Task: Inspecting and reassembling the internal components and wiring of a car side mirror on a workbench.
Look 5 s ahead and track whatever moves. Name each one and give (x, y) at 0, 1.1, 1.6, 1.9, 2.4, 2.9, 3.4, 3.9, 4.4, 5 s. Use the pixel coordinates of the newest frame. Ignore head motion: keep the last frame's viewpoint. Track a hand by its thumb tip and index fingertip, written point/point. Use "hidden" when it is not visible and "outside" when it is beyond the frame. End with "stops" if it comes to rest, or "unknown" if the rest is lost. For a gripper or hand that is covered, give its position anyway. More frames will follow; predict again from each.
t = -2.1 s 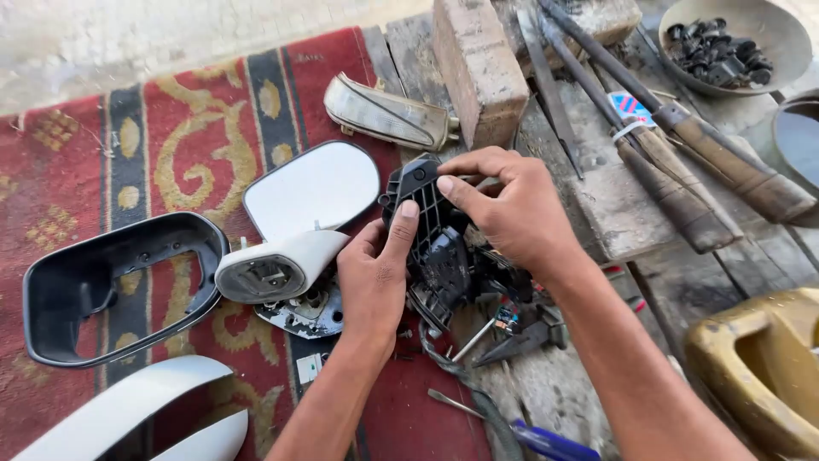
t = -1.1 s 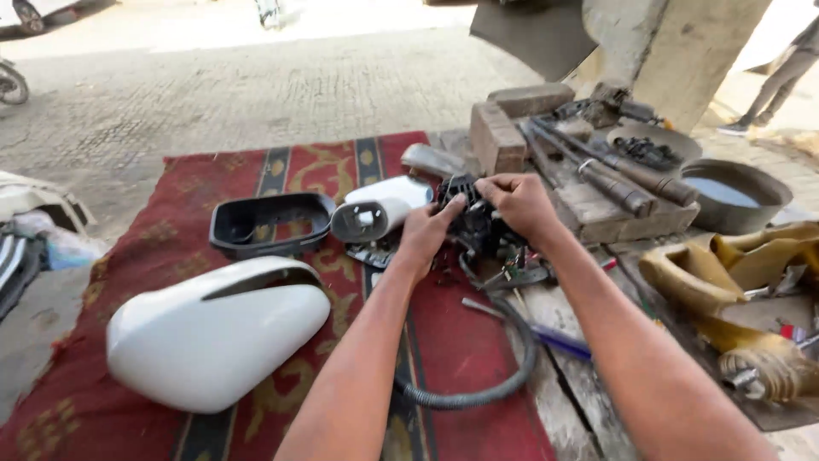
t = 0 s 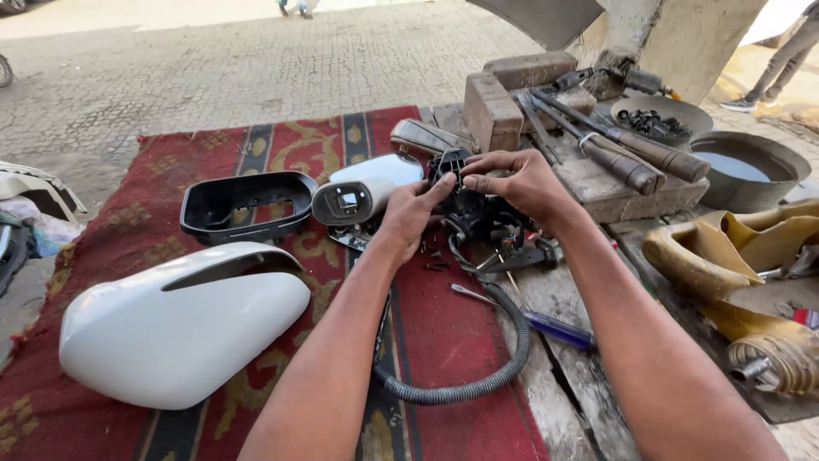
left hand: (460, 171)/(454, 181) (466, 177)/(446, 166) (471, 182)/(450, 166) (472, 184)/(450, 165) (471, 178)/(451, 165) (473, 182)/(451, 164) (471, 183)/(447, 167) (472, 181)/(448, 166) (469, 182)/(448, 164) (478, 182)/(462, 161)
right hand: (460, 183)/(460, 169) (481, 168)/(482, 157) (476, 214)/(472, 181) (469, 202)/(468, 180) (470, 186)/(470, 175) (479, 175)/(476, 162) (480, 178)/(474, 168) (477, 175)/(473, 165) (498, 162)/(497, 147) (502, 165)/(499, 155)

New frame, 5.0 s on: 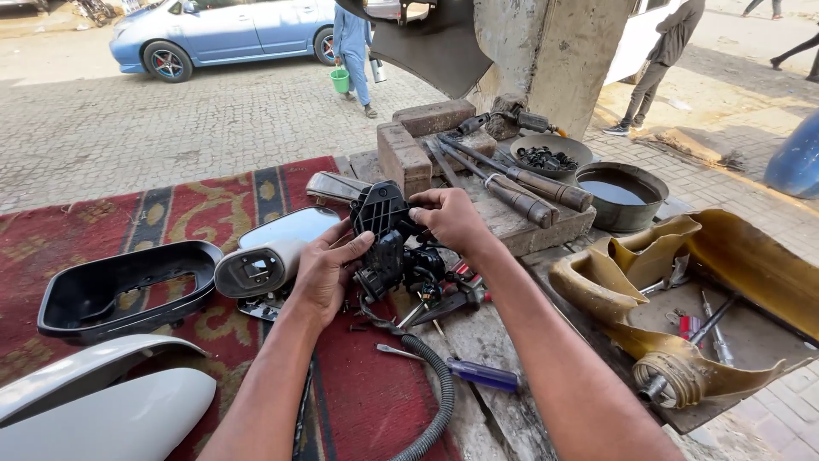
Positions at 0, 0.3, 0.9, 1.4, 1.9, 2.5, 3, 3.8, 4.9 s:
black mirror mechanism with wiring harness: (388, 243) (388, 241) (403, 229) (406, 218) (410, 220) (410, 217) (406, 214) (407, 202) (403, 201)
left hand: (384, 235)/(369, 213) (374, 237)/(360, 209) (377, 225)/(375, 198) (385, 240)/(382, 191) (396, 238)/(389, 190) (397, 237)/(386, 193) (394, 222)/(382, 196) (407, 243)/(394, 211) (395, 275)/(376, 196)
right hand: (412, 211)/(409, 201) (412, 202)/(411, 199) (426, 176)/(423, 188) (430, 172)/(425, 177) (440, 178)/(429, 183) (434, 152)/(418, 184) (417, 163)/(416, 182) (433, 163)/(430, 169) (433, 158)/(412, 159)

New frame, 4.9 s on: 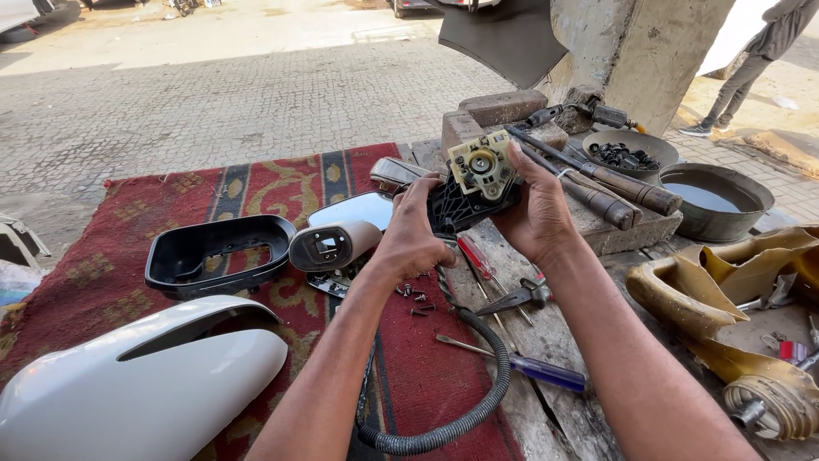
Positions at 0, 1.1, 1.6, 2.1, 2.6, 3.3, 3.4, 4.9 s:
black mirror mechanism with wiring harness: (471, 190) (468, 197) (470, 197) (471, 201) (490, 193) (498, 197) (499, 198) (494, 204)
left hand: (456, 264)/(442, 184) (472, 248)/(445, 174) (449, 182)/(437, 168) (394, 181)/(402, 171) (417, 194)/(428, 212) (454, 210)/(458, 202) (456, 211)/(458, 203) (454, 216)/(473, 224)
right hand: (509, 146)/(485, 147) (518, 148)/(489, 157) (525, 149)/(494, 157) (528, 147)/(497, 157) (558, 145)/(525, 148) (567, 146)/(532, 151) (569, 141)/(528, 149) (549, 146)/(519, 151)

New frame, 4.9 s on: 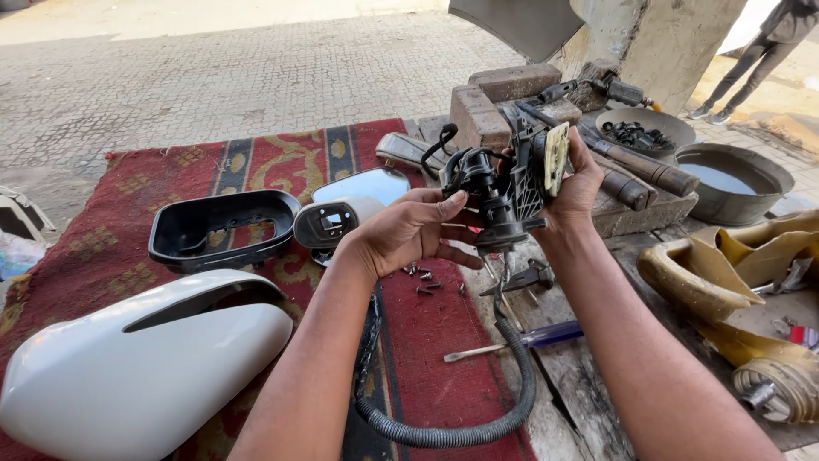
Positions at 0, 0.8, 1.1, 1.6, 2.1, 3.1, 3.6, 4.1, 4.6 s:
black mirror mechanism with wiring harness: (507, 186) (500, 187) (523, 184) (423, 194) (381, 192) (329, 228) (431, 252) (445, 266) (452, 283)
left hand: (466, 198)/(485, 206) (415, 200)/(429, 174) (420, 212)/(430, 205) (413, 212)/(397, 210) (339, 207)/(320, 189) (318, 210)/(344, 231) (414, 248)/(388, 170) (432, 302)/(429, 222) (424, 320)/(438, 230)
right hand: (567, 126)/(535, 131) (564, 119)/(527, 131) (591, 121)/(553, 125) (492, 154)/(468, 149) (478, 183)/(472, 179) (371, 199)/(366, 127) (421, 168)/(405, 174) (429, 232)/(395, 198) (474, 162)/(481, 221)

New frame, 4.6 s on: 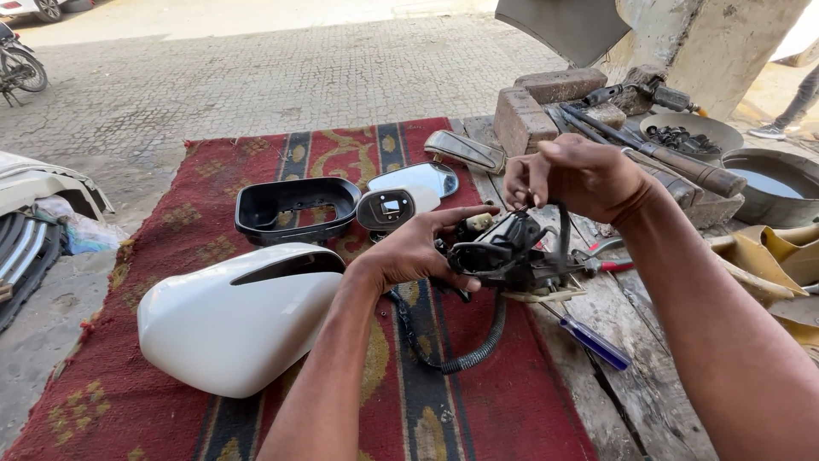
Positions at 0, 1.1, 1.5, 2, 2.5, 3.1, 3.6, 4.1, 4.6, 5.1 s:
black mirror mechanism with wiring harness: (509, 256) (493, 264) (486, 272) (486, 286) (477, 287) (486, 298) (498, 295) (512, 302) (521, 318) (524, 312)
left hand: (483, 287)/(494, 213) (472, 267)/(470, 242) (475, 274)/(465, 241) (482, 269)/(476, 236) (473, 262)/(475, 237) (477, 285)/(468, 248) (488, 287)/(479, 246) (499, 281)/(496, 252) (517, 279)/(501, 255) (486, 259)/(488, 240)
right hand: (539, 149)/(540, 202) (483, 225)/(472, 204) (474, 254)/(476, 199) (506, 306)/(471, 237) (489, 315)/(461, 261) (496, 268)/(493, 274) (510, 275)/(533, 293) (508, 231)/(500, 236) (503, 277)/(492, 220) (520, 272)/(499, 242)

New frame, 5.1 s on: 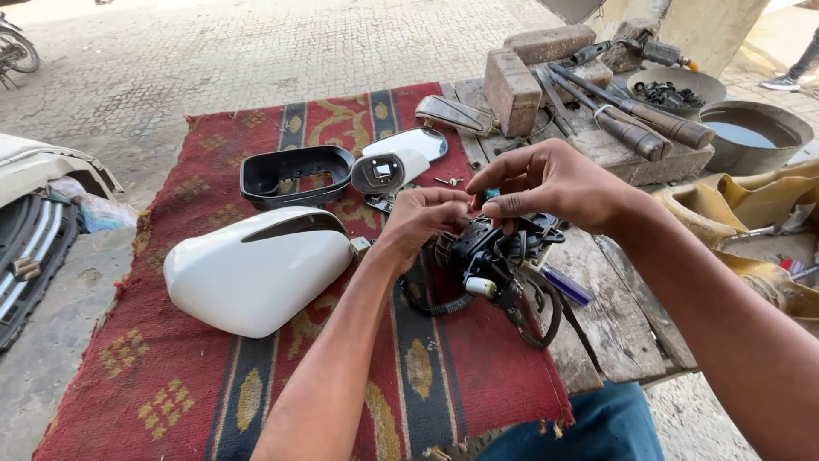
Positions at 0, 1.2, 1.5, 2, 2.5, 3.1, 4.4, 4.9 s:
black mirror mechanism with wiring harness: (496, 254) (455, 201) (456, 199) (454, 215) (439, 218) (436, 218) (421, 218) (434, 216)
left hand: (466, 211)/(470, 195) (447, 184)/(439, 164) (441, 195)/(433, 168) (427, 194)/(432, 169) (407, 178)/(423, 161) (401, 171)/(416, 161) stops
right hand: (485, 215)/(469, 192) (456, 235)/(462, 250) (464, 270)/(454, 271) (496, 110)/(491, 105) (485, 155)/(478, 151) (469, 171)/(466, 163) (449, 180)/(446, 177) (435, 168)/(438, 163)

